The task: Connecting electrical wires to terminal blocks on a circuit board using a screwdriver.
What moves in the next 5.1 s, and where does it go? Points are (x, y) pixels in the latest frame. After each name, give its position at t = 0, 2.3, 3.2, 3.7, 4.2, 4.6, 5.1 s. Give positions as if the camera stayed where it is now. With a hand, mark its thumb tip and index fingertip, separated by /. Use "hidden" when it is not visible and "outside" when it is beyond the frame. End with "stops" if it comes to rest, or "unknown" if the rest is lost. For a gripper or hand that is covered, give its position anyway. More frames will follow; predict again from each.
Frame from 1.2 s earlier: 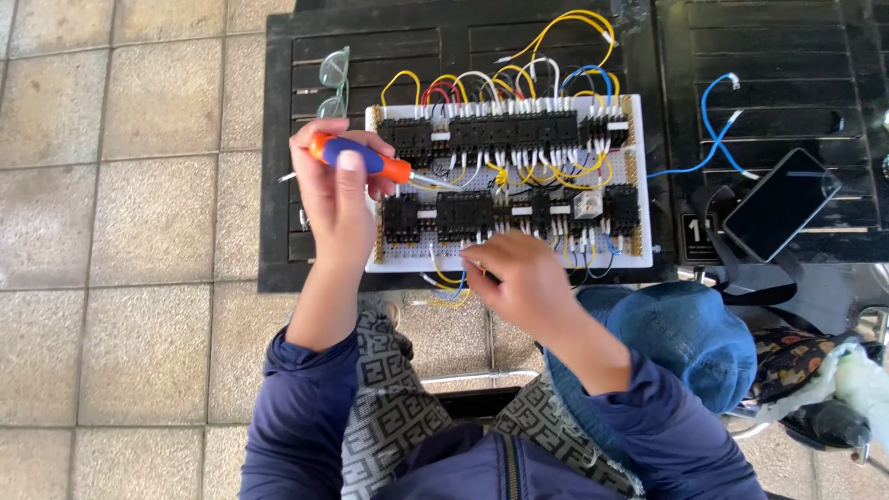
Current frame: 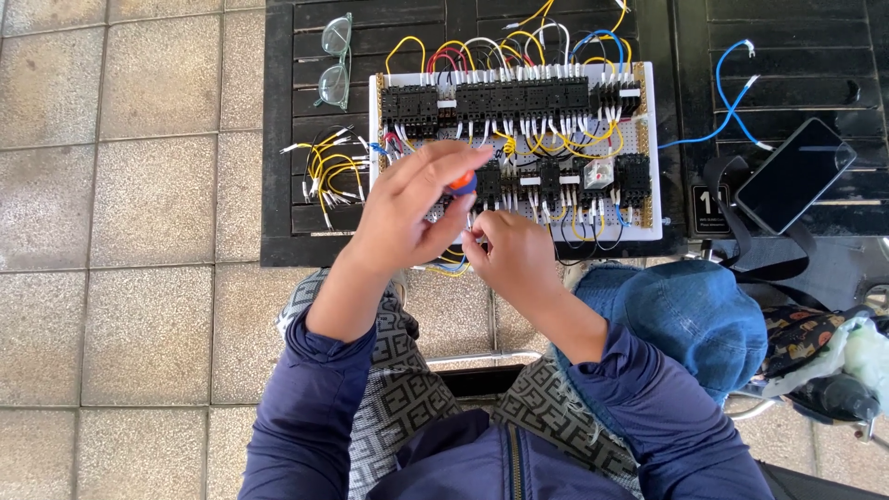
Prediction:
orange and blue screwdriver: (463, 186) (379, 458) (462, 193) (474, 195) (487, 197) (497, 199) (476, 223)
blue and yellow wire pair: (447, 265) (447, 265) (447, 265) (481, 281) (489, 281) (496, 282) (506, 282)
left hand: (467, 189)/(487, 153) (107, 421)/(123, 467) (483, 191)/(483, 190) (511, 201)/(492, 192) (533, 203)/(517, 145) (503, 196)/(510, 148) (507, 229)/(509, 217)
right hand: (471, 232)/(481, 239) outside/(886, 247) (632, 274)/(618, 270) (497, 249)/(494, 249) (490, 235)/(497, 227) (492, 238)/(491, 257) (514, 238)/(516, 239)

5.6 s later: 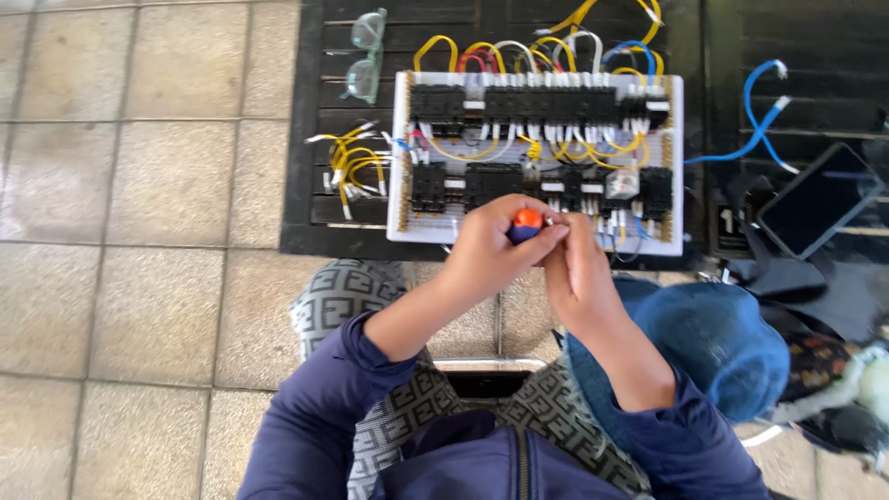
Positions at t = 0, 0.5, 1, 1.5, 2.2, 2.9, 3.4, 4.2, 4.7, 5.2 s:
orange and blue screwdriver: (525, 226) (478, 225) (481, 224) (354, 145) (492, 164) (507, 174) (507, 182) (552, 189) (509, 178) (520, 198)
blue and yellow wire pair: (527, 249) (525, 213) (513, 179) (434, 192) (360, 204) stops
yellow wire with white ends: (483, 263) (483, 263) (483, 263) (483, 263) (483, 263) (483, 263) (483, 263) (496, 264) (505, 264) hidden
left hand: (556, 231)/(557, 219) (507, 173)/(518, 154) (530, 206)/(535, 202) (379, 158)/(346, 130) (515, 170)/(508, 135) (525, 180)/(534, 150) (525, 185)/(535, 156) (579, 171)/(534, 182) (543, 181)/(531, 136) (521, 195)/(554, 167)
right hand: (555, 241)/(549, 232) (540, 244)/(522, 252) (539, 238)/(524, 235) (504, 241)/(510, 239) (503, 231)/(518, 238) (503, 233)/(517, 239) (502, 234)/(517, 239) (507, 246)/(526, 250) (526, 266)/(508, 245) (500, 247)/(521, 246)

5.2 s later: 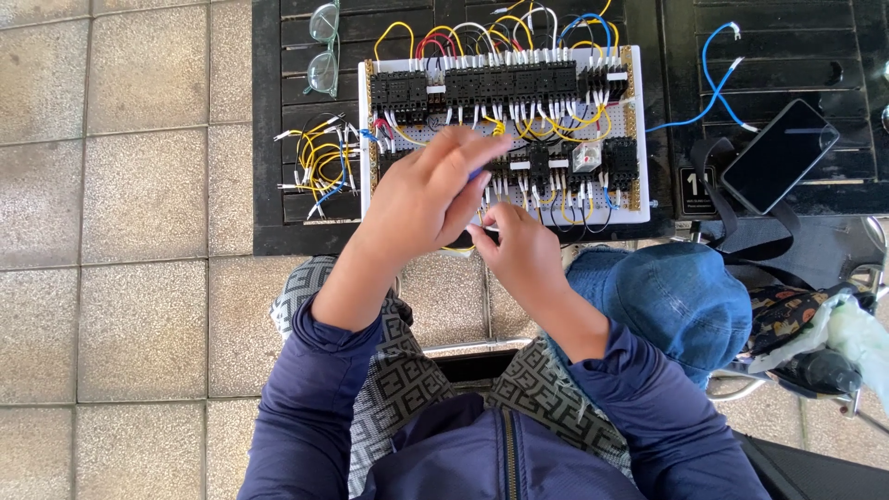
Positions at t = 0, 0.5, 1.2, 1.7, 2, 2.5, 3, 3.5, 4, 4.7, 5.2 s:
orange and blue screwdriver: (476, 174) (497, 172) (429, 156) (494, 206) (453, 185) (292, 168) (442, 153) (487, 164) (530, 175) (489, 162) (461, 153)
yellow wire with white ends: hidden hidden (481, 246) (521, 240) (440, 207) (333, 164) stops
left hand: (478, 171)/(506, 139) (508, 178)/(517, 136) (460, 149)/(457, 127) (519, 225)/(528, 196) (482, 199)/(487, 186) (327, 138)/(290, 110) (445, 137)/(435, 90) (511, 163)/(545, 125) (554, 176)/(553, 116) (524, 138)/(547, 64) (473, 134)/(467, 130)
right hand: (473, 228)/(493, 224) (481, 228)/(494, 228) (499, 229)/(501, 228) (528, 190)/(518, 180) (509, 200)/(505, 166) (486, 226)/(492, 215) (488, 211)/(495, 213) (496, 212)/(503, 224) (496, 217)/(505, 231) (491, 227)/(503, 222) (485, 216)/(506, 231)

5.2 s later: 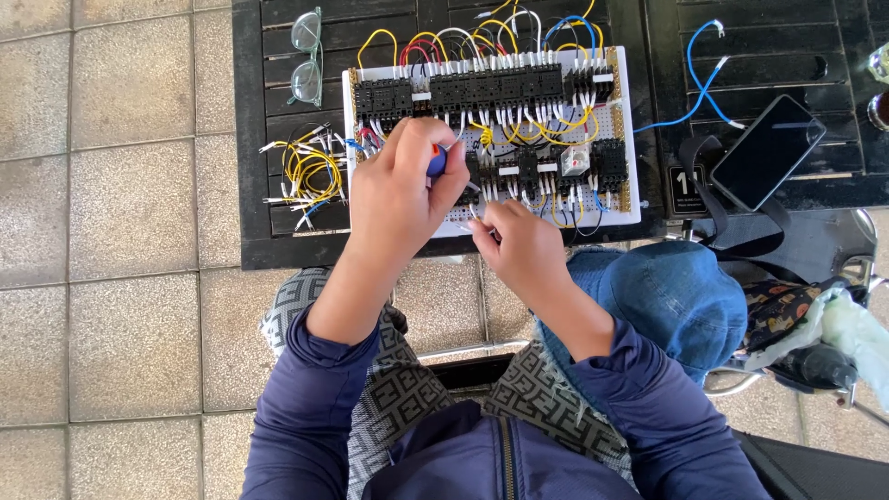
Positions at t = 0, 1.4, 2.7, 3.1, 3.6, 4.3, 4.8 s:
orange and blue screwdriver: (443, 164) (458, 165) (517, 157) (502, 145) (459, 147) (493, 145) (504, 149)
left hand: (455, 144)/(449, 140) (482, 167)/(466, 119) (535, 156)/(519, 117) (507, 161)/(501, 109) (468, 159)/(467, 108) (517, 139)/(489, 131) (535, 138)/(493, 118)
right hand: (474, 223)/(496, 238) (486, 273)/(483, 256) (510, 204)/(501, 219) (499, 194)/(498, 217) (514, 217)/(511, 209) (492, 209)/(503, 206) (487, 209)/(503, 214)

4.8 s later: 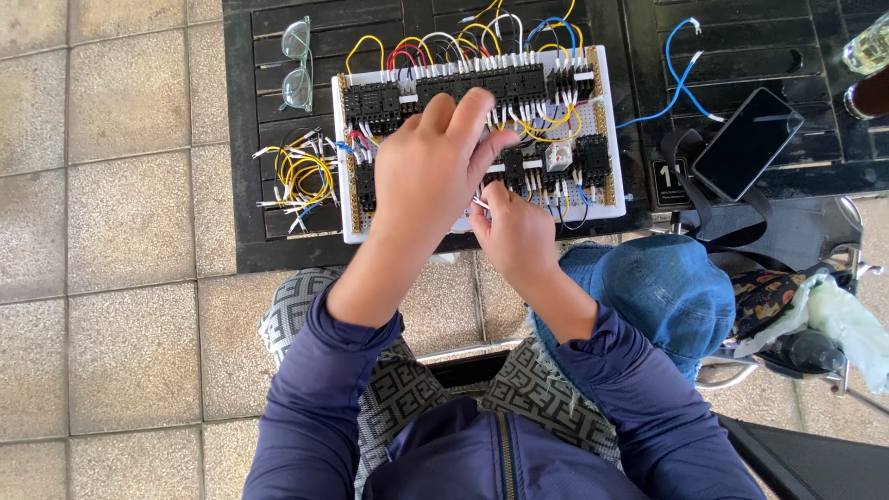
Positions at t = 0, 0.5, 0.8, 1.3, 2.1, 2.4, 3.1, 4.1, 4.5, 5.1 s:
orange and blue screwdriver: (488, 144) (498, 147) (473, 141) (474, 145) (474, 136) (480, 142) (492, 156) (438, 160) (315, 141) (174, 117)
short yellow wire with white ends: (484, 222) (484, 222) (484, 222) hidden hidden hidden hidden (465, 254) (459, 267) (337, 237)
left hand: (516, 132)/(475, 114) (495, 157)/(512, 99) (493, 143)/(485, 104) (489, 145)/(489, 107) (488, 139)/(490, 106) (498, 150)/(525, 103) (517, 133)/(496, 74) (408, 135)/(408, 124) (246, 119)/(267, 121) (103, 152)/(136, 138)
right hand: (478, 207)/(493, 211) (473, 227)/(499, 222) (504, 189)/(517, 214) (489, 204)/(500, 204) (485, 210)/(498, 213) (484, 211)/(498, 204) (482, 213)/(505, 218) (460, 260)/(487, 270) (465, 251)/(478, 267) (352, 253)/(365, 266)

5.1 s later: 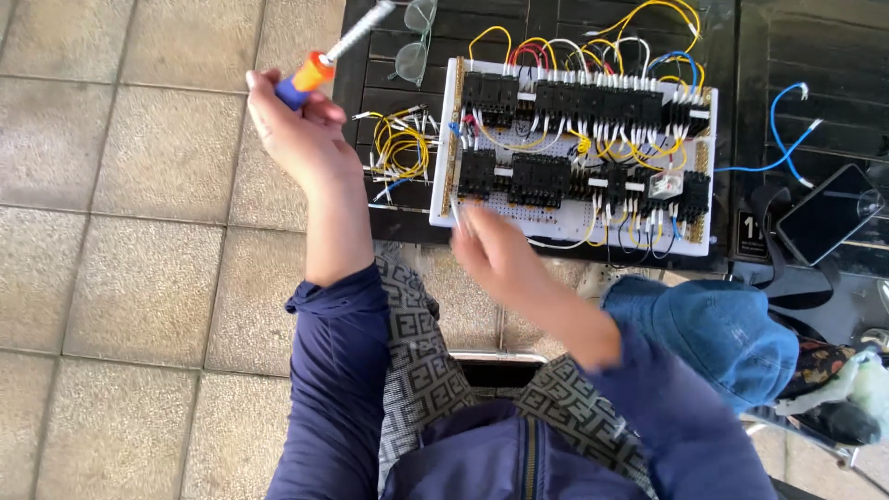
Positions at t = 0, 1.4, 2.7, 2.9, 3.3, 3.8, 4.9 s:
orange and blue screwdriver: (322, 65) (640, 150) hidden hidden hidden hidden (453, 88)
white wire: (567, 244) (556, 255) (575, 257) (574, 258) (571, 260) (570, 259) (554, 227)
left hand: (251, 83)/(280, 77) (651, 154)/(665, 121) (664, 218)/(699, 199) (656, 222)/(692, 199) (680, 168)/(717, 135) (699, 162)/(673, 159) (397, 60)/(396, 67)
right hand: (454, 236)/(463, 252) (577, 227)/(591, 237) (597, 239)/(597, 250) (594, 238)/(593, 250) (588, 237)/(599, 251) (586, 239)/(595, 252) (551, 234)/(551, 243)

